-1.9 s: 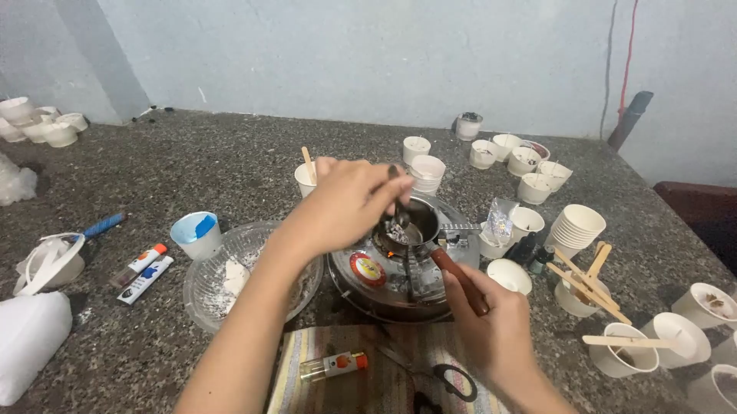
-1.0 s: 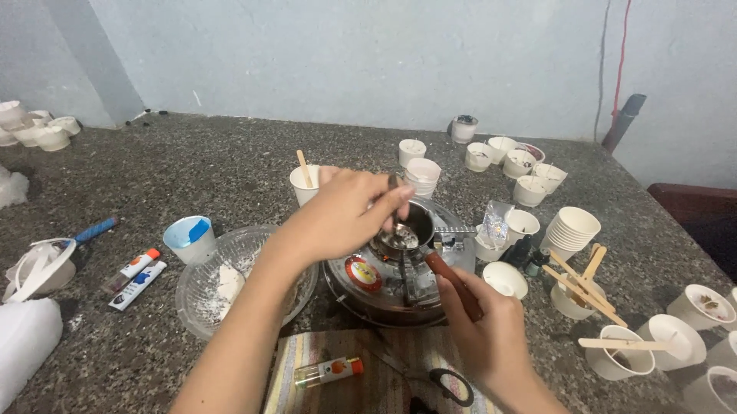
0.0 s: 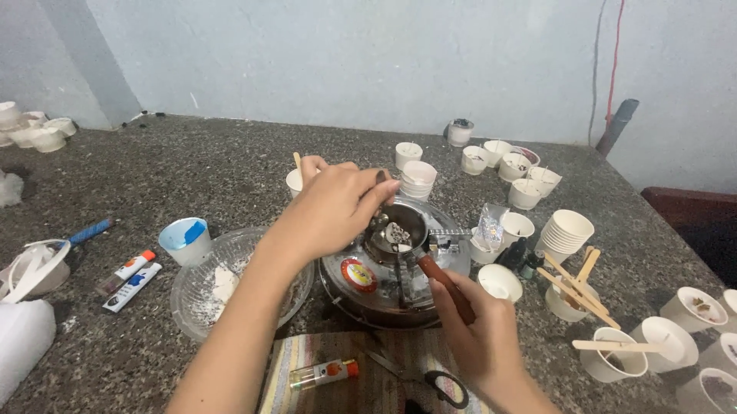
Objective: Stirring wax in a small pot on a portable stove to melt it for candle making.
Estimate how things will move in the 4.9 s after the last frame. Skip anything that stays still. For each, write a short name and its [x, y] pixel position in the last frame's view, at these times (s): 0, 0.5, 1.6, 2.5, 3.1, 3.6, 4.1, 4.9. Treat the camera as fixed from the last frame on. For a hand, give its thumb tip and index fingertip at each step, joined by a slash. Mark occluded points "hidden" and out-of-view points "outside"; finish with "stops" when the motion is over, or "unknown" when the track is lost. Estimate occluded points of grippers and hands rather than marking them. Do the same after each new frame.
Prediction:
metal spoon: [381, 205] [373, 195] [374, 192] [378, 189] [389, 202] [392, 209] [393, 210] [401, 216]
left hand: [393, 184]/[375, 216] [370, 163]/[381, 187] [382, 162]/[388, 195] [390, 171]/[393, 179] [399, 178]/[385, 208] [406, 190]/[396, 216] [407, 192]/[399, 219] [411, 205]/[413, 214]

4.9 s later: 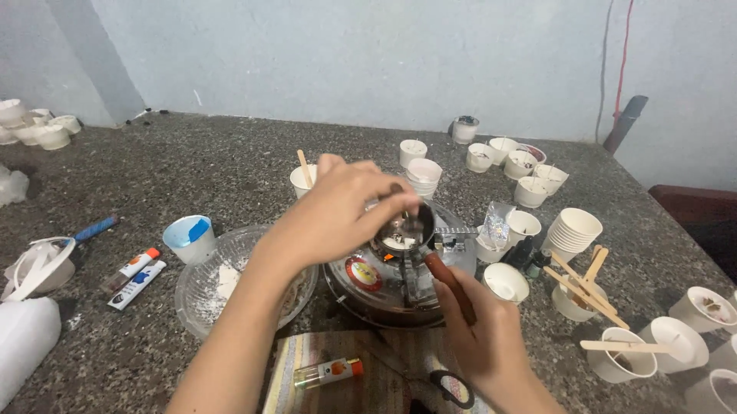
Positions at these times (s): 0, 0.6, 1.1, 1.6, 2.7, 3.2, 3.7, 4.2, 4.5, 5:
metal spoon: [404, 213] [407, 221] [388, 206] [401, 211] [389, 203] [404, 213] [406, 212] [396, 213] [390, 202] [398, 211]
left hand: [414, 202]/[416, 211] [425, 210]/[422, 228] [406, 190]/[387, 219] [416, 185]/[409, 220] [405, 182]/[394, 205] [421, 188]/[410, 225] [418, 193]/[408, 221] [413, 184]/[401, 223] [404, 183]/[396, 205] [415, 188]/[405, 221]
right hand: [440, 290]/[431, 260] [437, 289]/[426, 262] [434, 292]/[424, 262] [436, 291]/[428, 261] [436, 291]/[427, 262] [435, 291]/[427, 262] [435, 292]/[427, 261] [434, 293]/[424, 264] [434, 292]/[424, 262] [434, 291]/[421, 270]

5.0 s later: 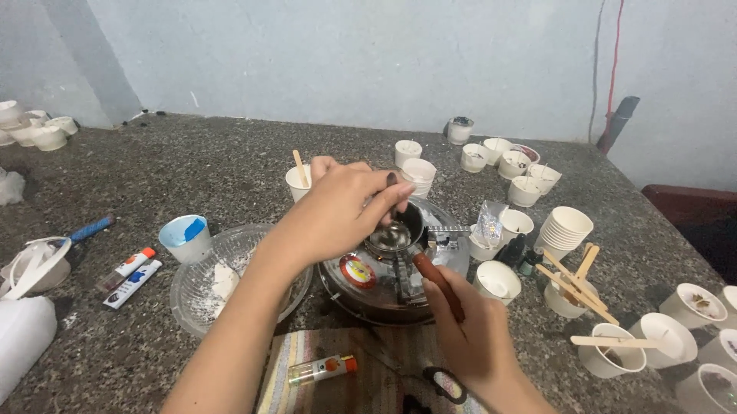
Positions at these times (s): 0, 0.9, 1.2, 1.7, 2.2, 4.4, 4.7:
small metal pot with wooden handle: [396, 231] [398, 229] [399, 230] [399, 226] [402, 226] [410, 218] [412, 223]
metal spoon: [393, 210] [392, 204] [397, 200] [380, 200] [388, 203] [362, 229] [362, 229]
left hand: [409, 187]/[400, 220] [401, 181]/[388, 209] [406, 182]/[400, 207] [382, 177]/[378, 186] [392, 177]/[390, 181] unknown
right hand: [429, 289]/[416, 269] [431, 286]/[421, 258] [431, 286]/[421, 257] [434, 282]/[421, 279] [437, 282]/[428, 253] [449, 268]/[445, 257] [450, 268]/[442, 259]

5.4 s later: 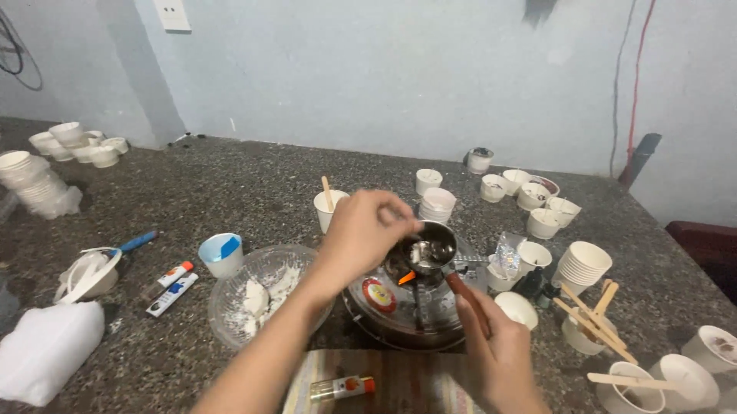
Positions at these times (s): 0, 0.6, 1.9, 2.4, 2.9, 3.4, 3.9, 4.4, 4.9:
metal spoon: [405, 233] [414, 226] [409, 224] [406, 222] [402, 227] [413, 234] [418, 234] [425, 232] [418, 228]
left hand: [423, 223]/[416, 221] [438, 201]/[413, 229] [434, 202]/[423, 220] [429, 196]/[406, 223] [427, 200]/[409, 229] [435, 204]/[421, 237] [441, 208]/[426, 241] [446, 205]/[434, 237] [440, 197]/[428, 229]

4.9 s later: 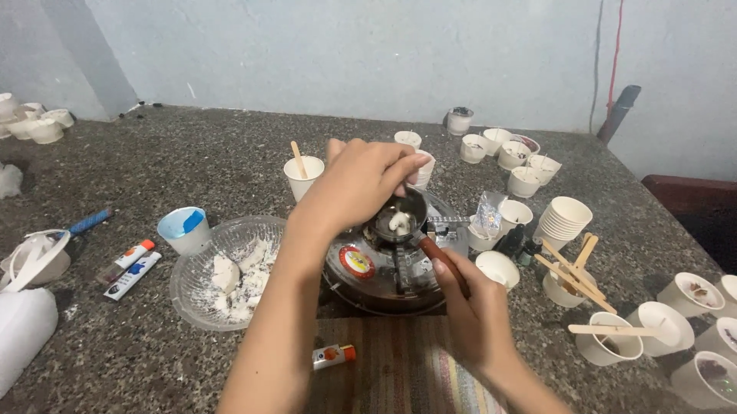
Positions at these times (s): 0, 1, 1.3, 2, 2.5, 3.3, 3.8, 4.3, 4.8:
metal spoon: [403, 192] [386, 191] [407, 200] [402, 202] [407, 195] [387, 196] [399, 201] [414, 195] [400, 190]
left hand: [424, 154]/[412, 191] [414, 154]/[387, 187] [431, 163]/[414, 203] [425, 162]/[409, 205] [428, 158]/[413, 200] [414, 151]/[392, 195] [428, 160]/[410, 205] [433, 162]/[422, 204] [429, 154]/[420, 191]
right hand: [439, 266]/[425, 244] [439, 266]/[426, 247] [437, 268]/[422, 259] [439, 265]/[424, 240] [441, 266]/[427, 242] [442, 263]/[427, 252] [442, 264]/[428, 241] [447, 261]/[432, 251] [444, 266]/[431, 247]

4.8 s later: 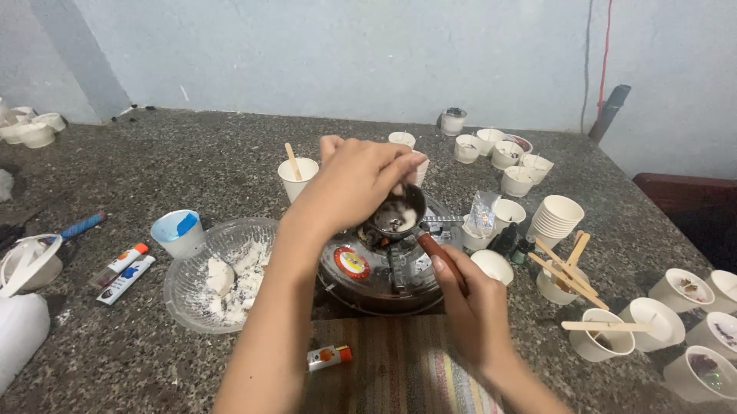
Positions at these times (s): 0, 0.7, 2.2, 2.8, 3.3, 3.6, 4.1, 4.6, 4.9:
metal spoon: [394, 190] [402, 198] [384, 186] [388, 168] [387, 184] [402, 196] [402, 190] [389, 187] [392, 189]
left hand: [422, 154]/[413, 191] [423, 164]/[407, 208] [360, 136]/[376, 166] [386, 116]/[396, 154] [408, 148]/[398, 174] [421, 158]/[412, 198] [419, 158]/[413, 188] [411, 151]/[388, 183] [420, 155]/[394, 187]

